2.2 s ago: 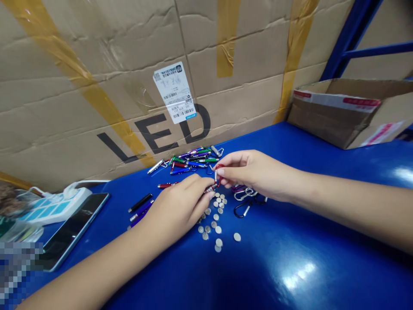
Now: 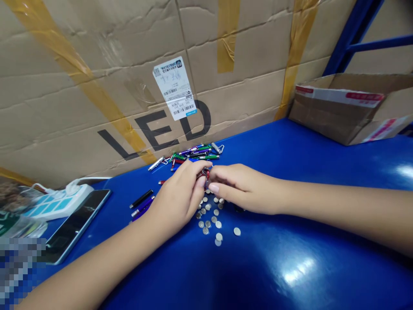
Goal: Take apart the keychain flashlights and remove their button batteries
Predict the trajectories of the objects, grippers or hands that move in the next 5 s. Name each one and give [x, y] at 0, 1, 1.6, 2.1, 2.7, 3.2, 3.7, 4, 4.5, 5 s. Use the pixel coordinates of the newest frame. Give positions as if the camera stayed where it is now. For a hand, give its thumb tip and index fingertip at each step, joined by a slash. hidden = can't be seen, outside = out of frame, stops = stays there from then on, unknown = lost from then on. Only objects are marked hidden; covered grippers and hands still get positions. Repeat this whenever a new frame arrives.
red keychain flashlight: [201, 176] [200, 179] [197, 183] [194, 183] [192, 184] [204, 184] [197, 183] [196, 182] [205, 183] [199, 181]
red carabiner clip: [208, 175] [215, 170] [211, 168] [213, 159] [236, 174] hidden hidden hidden hidden hidden
left hand: [201, 177]/[211, 166] [205, 181]/[210, 171] [206, 181]/[204, 178] [204, 180]/[202, 174] [202, 183]/[201, 178] [206, 190]/[208, 185] [209, 185]/[209, 178] [209, 180]/[209, 176] [211, 185]/[203, 194] [207, 178]/[202, 188]
right hand: [207, 186]/[215, 193] [215, 175]/[210, 178] [213, 171]/[209, 174] [215, 161]/[206, 161] [240, 178]/[234, 179] [207, 183]/[224, 192] [208, 178]/[217, 184] [211, 176]/[217, 182] [215, 185]/[221, 184] [219, 178]/[225, 183]

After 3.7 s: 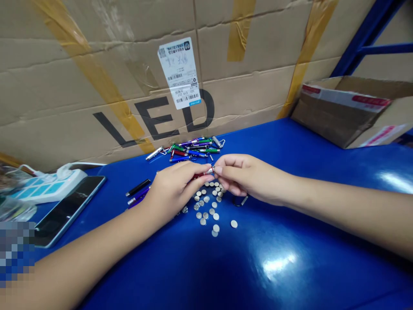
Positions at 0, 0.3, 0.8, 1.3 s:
left hand: [211, 177]/[211, 170] [211, 172]/[211, 168] [214, 176]/[204, 185] [209, 170]/[203, 180]
right hand: [211, 169]/[219, 176] [214, 168]/[219, 175] [218, 178]/[224, 176] [222, 171]/[228, 176]

